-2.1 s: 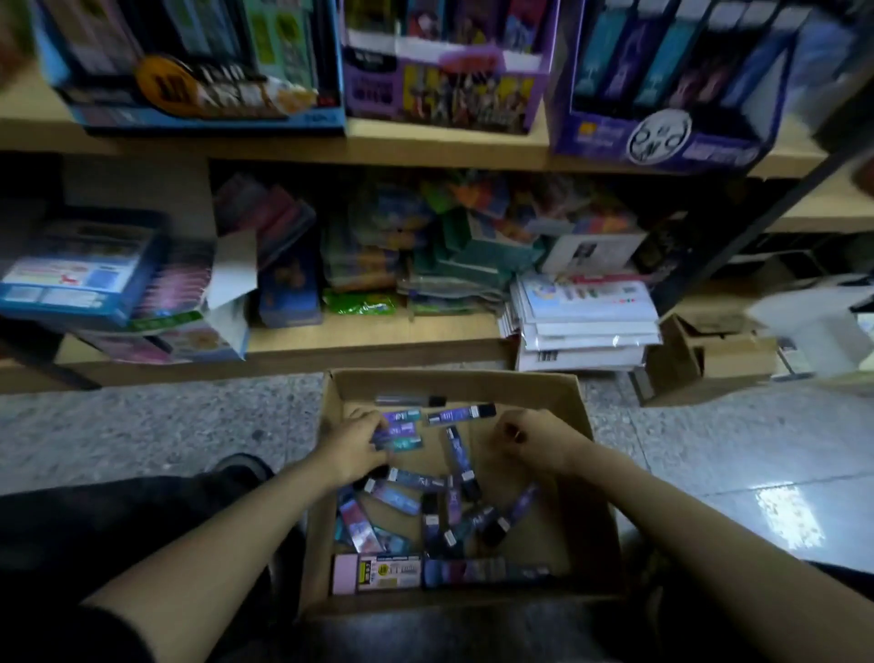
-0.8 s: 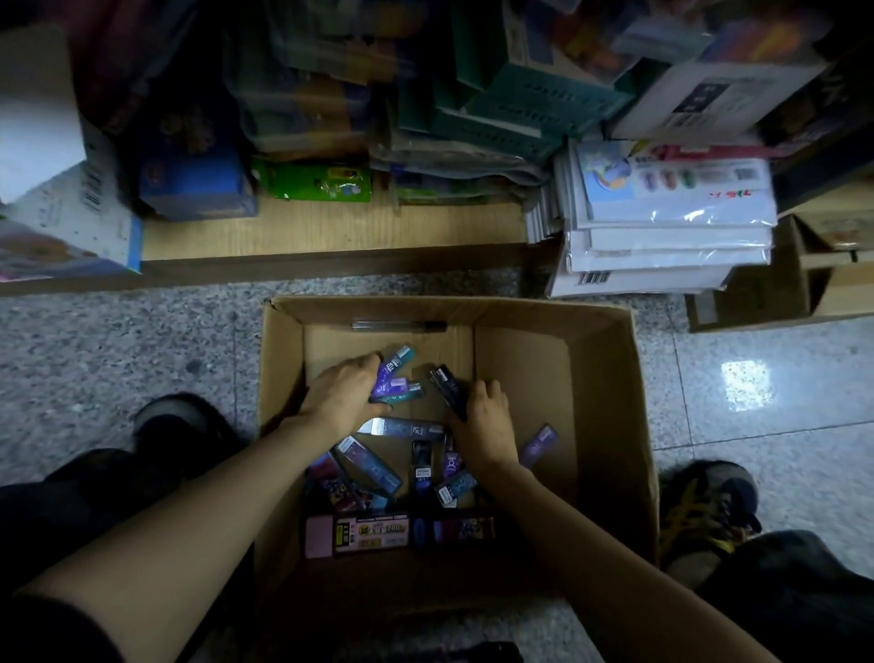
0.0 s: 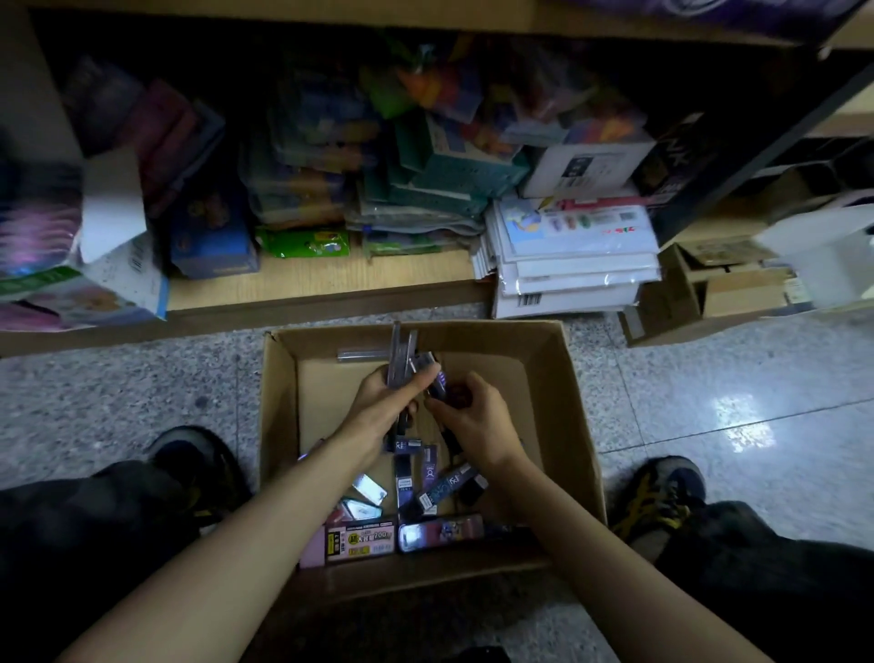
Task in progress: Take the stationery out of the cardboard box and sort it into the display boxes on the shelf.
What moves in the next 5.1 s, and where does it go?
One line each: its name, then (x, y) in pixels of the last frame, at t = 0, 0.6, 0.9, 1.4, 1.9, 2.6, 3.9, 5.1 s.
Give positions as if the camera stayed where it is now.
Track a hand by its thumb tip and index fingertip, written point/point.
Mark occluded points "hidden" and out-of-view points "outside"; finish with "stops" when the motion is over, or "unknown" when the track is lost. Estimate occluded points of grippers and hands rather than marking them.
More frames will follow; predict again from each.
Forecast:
purple lead refill case with black cap: (436, 384) (491, 370) (549, 324) (828, 46) hidden outside outside outside
blue lead refill case with black cap: (448, 427) (482, 382) (523, 357) (812, 180) hidden hidden outside outside
violet lead refill case with black cap: (396, 372) (395, 325) (406, 288) (597, 45) outside hidden outside outside
violet lead refill case with black cap: (408, 362) (417, 320) (447, 268) (726, 45) hidden hidden outside outside
left hand: (436, 368)/(428, 374) (475, 324)/(457, 320) (516, 267)/(482, 268) unknown
right hand: (426, 400)/(435, 390) (513, 369)/(499, 364) (582, 355)/(589, 320) outside unknown

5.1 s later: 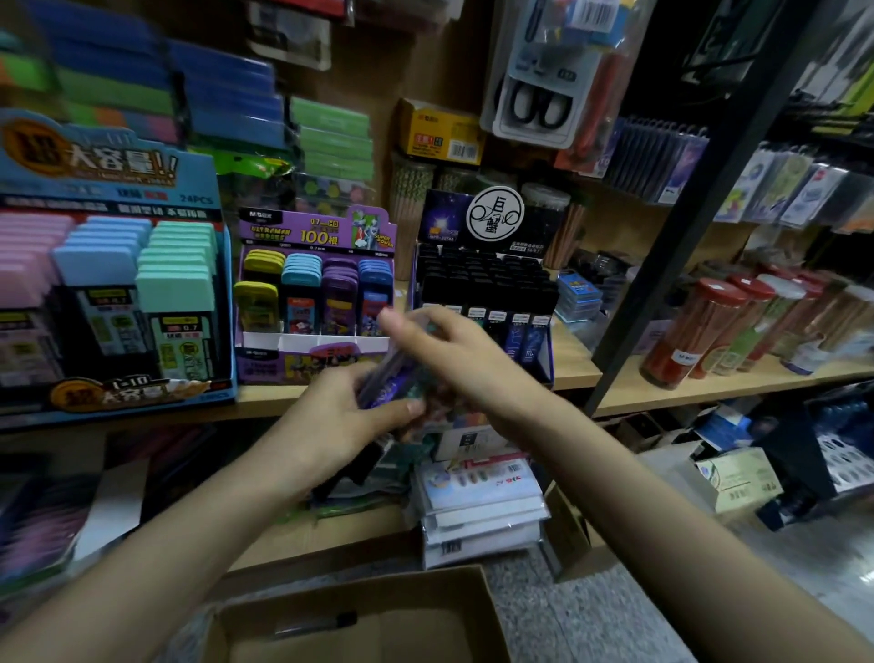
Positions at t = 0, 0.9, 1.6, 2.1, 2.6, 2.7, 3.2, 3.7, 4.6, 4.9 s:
violet lead refill case with black cap: (385, 377) (391, 362) (377, 395) (457, 321) (432, 331) stops
violet lead refill case with black cap: (396, 390) (361, 338) (358, 358) (338, 368) (351, 371) (352, 371) (369, 369) (490, 288) (451, 332) (452, 333)
teal lead refill case with black cap: hidden hidden (352, 437) (342, 392) (333, 350) (331, 342) (349, 346) (341, 364) (361, 364) (398, 344)
left hand: (425, 401)/(421, 392) (377, 343)/(392, 349) (368, 338)/(397, 360) (334, 325)/(356, 353) (352, 335)/(370, 364) (354, 335)/(369, 363) (372, 333)/(389, 360) (338, 307)/(372, 338) (367, 329)/(384, 352) (406, 327)/(406, 336)
right hand: (385, 310)/(383, 337) (395, 367)/(385, 373) (381, 331)/(382, 337) (465, 283)/(470, 271) (429, 296)/(442, 282) (424, 297)/(438, 285) (396, 296)/(392, 304) (518, 252)/(520, 238) (459, 301)/(468, 303) (414, 305)/(413, 322)

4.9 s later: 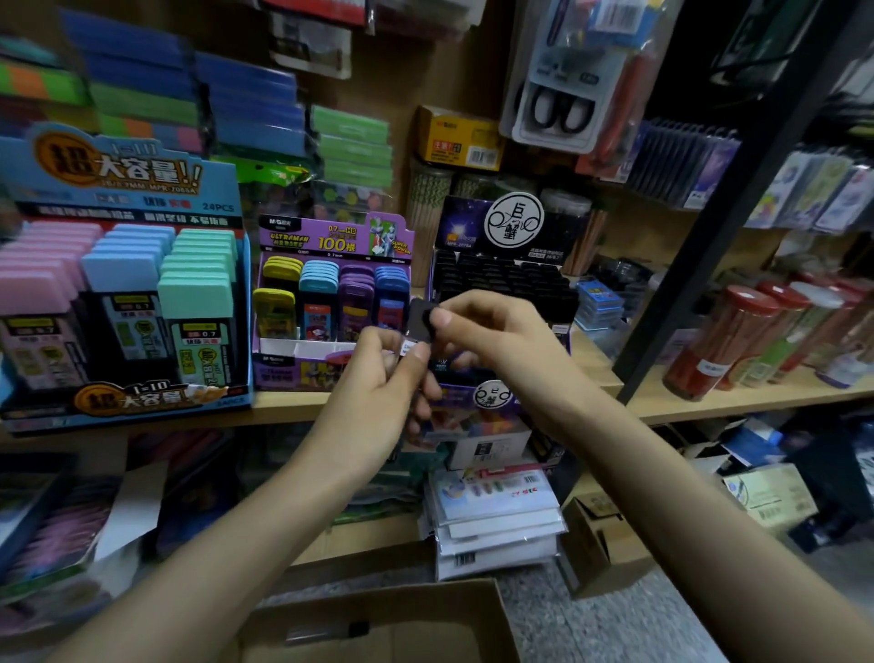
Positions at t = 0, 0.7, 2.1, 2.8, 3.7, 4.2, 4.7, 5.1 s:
teal lead refill case with black cap: (414, 353) (513, 333) hidden hidden hidden hidden hidden hidden
dark blue lead refill case with black cap: hidden hidden outside outside outside outside outside (352, 618)
blue cartoon lead case with red label: hidden hidden outside outside outside outside outside (392, 645)
left hand: (422, 336)/(421, 344) (427, 382)/(410, 339) outside outside outside outside outside (405, 645)/(396, 618)
right hand: (430, 313)/(428, 331) (533, 299)/(530, 296) outside outside outside outside outside outside

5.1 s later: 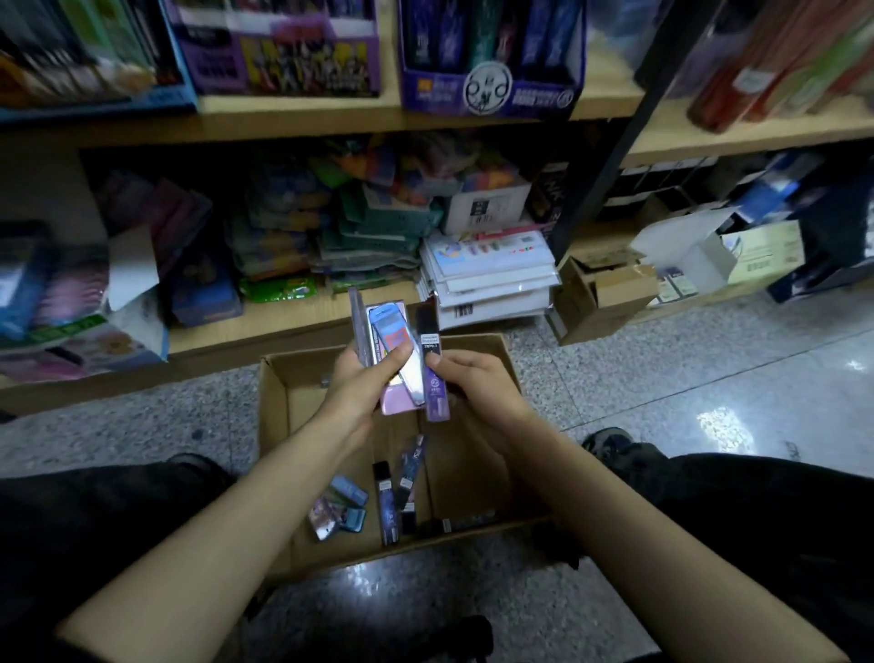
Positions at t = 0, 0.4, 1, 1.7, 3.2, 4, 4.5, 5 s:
purple lead refill case with black cap: (433, 364) (471, 220) outside (515, 5) hidden outside hidden hidden
dark blue lead refill case with black cap: (359, 332) (343, 184) outside outside outside outside outside outside
large pink lead refill case: (397, 369) (388, 243) (290, 53) (299, 65) outside outside outside outside
blue cartoon lead case with red label: (397, 349) (402, 223) (315, 12) (320, 18) outside outside stops
left hand: (409, 350)/(400, 337) (409, 216)/(399, 198) outside (326, 2)/outside outside outside outside outside
right hand: (427, 359)/(414, 369) (459, 224)/(453, 228) outside (511, 12)/(517, 25) outside (46, 10)/(28, 3) outside outside

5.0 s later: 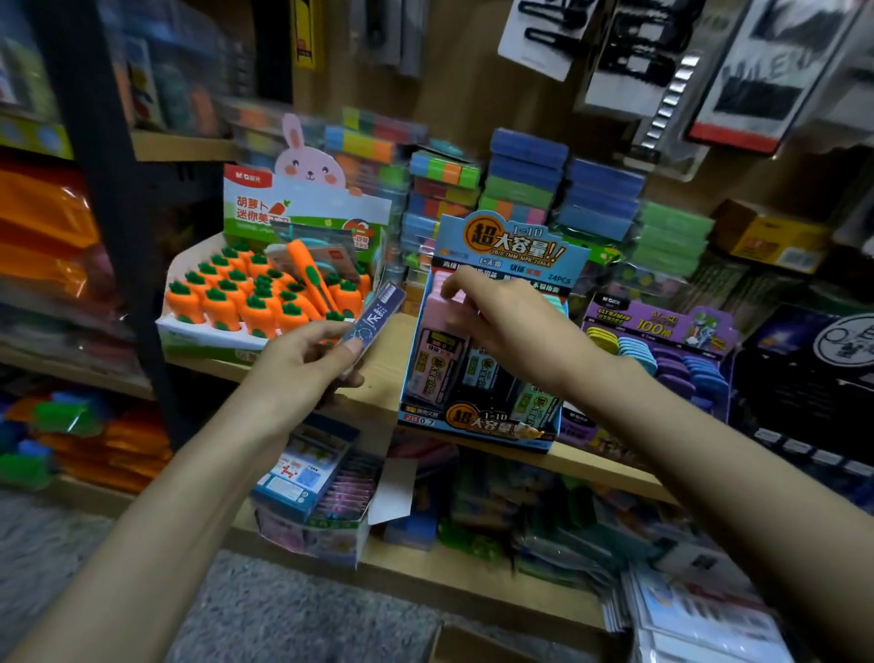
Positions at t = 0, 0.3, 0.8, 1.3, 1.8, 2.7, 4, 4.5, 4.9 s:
dark blue lead refill case with black cap: (369, 325) (368, 329) (365, 323) (376, 326) (393, 318) outside outside stops
open brown cardboard box: (481, 647) (481, 647) (481, 647) (481, 647) (481, 647) (481, 647) (481, 647) outside outside
left hand: (358, 337)/(366, 325) (357, 341)/(365, 330) (354, 334)/(352, 331) (362, 341)/(360, 335) (392, 311)/(386, 306) (747, 498)/(719, 448) (639, 555)/(645, 544) outside outside
right hand: (444, 309)/(446, 295) (445, 311)/(438, 297) (464, 308)/(456, 294) (444, 335)/(436, 324) (463, 321)/(457, 283) outside outside outside outside

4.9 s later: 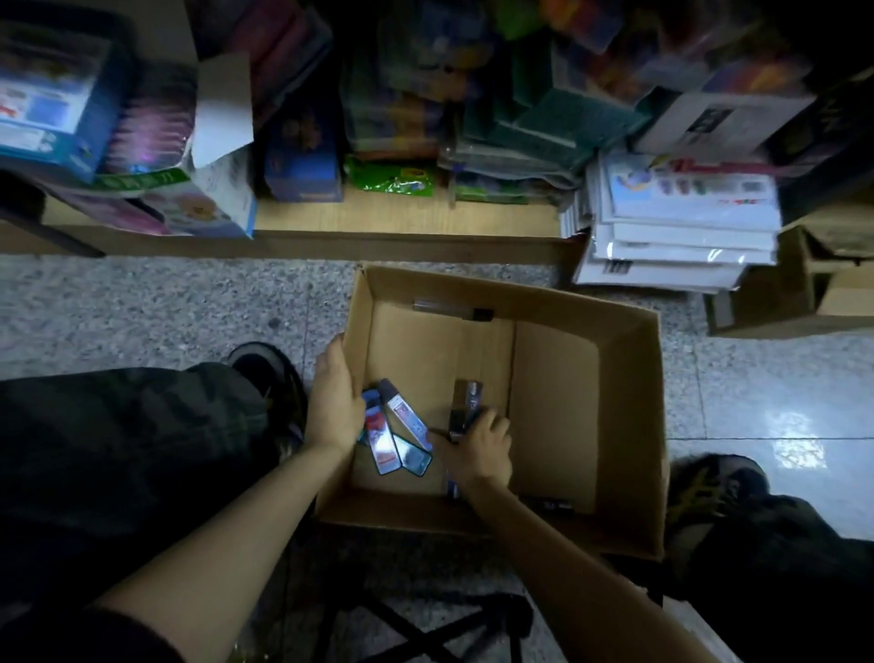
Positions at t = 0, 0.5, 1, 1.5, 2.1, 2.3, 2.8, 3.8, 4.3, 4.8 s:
blue cartoon lead case with red label: (380, 432) (385, 413) (390, 396) (427, 375) (458, 339) (483, 304) (605, 180) hidden hidden hidden
teal cartoon lead case: (408, 455) (408, 455) (384, 414) (416, 382) (447, 355) (469, 321) (592, 231) hidden hidden hidden
pink-purple lead refill case with black cap: (406, 416) (406, 416) (419, 400) (448, 377) (473, 354) (502, 323) (576, 225) hidden hidden hidden
dark teal lead refill case with black cap: (470, 407) (457, 405) (447, 400) (468, 395) (498, 394) (535, 374) (769, 290) hidden hidden hidden
purple lead refill case with black cap: (457, 410) (463, 427) (467, 441) (471, 453) (498, 421) (456, 388) (456, 350) stops
left hand: (353, 383)/(346, 343) (399, 409)/(386, 388) (404, 410)/(391, 439) (431, 396)/(420, 398) (496, 364)/(488, 352) (536, 338)/(523, 314) (687, 281)/(653, 222) unknown
right hand: (432, 431)/(485, 413) (442, 432)/(485, 420) (449, 425)/(465, 408) (456, 422)/(459, 413) (484, 412)/(484, 373) (515, 384)/(522, 344) (776, 298)/(795, 253) unknown

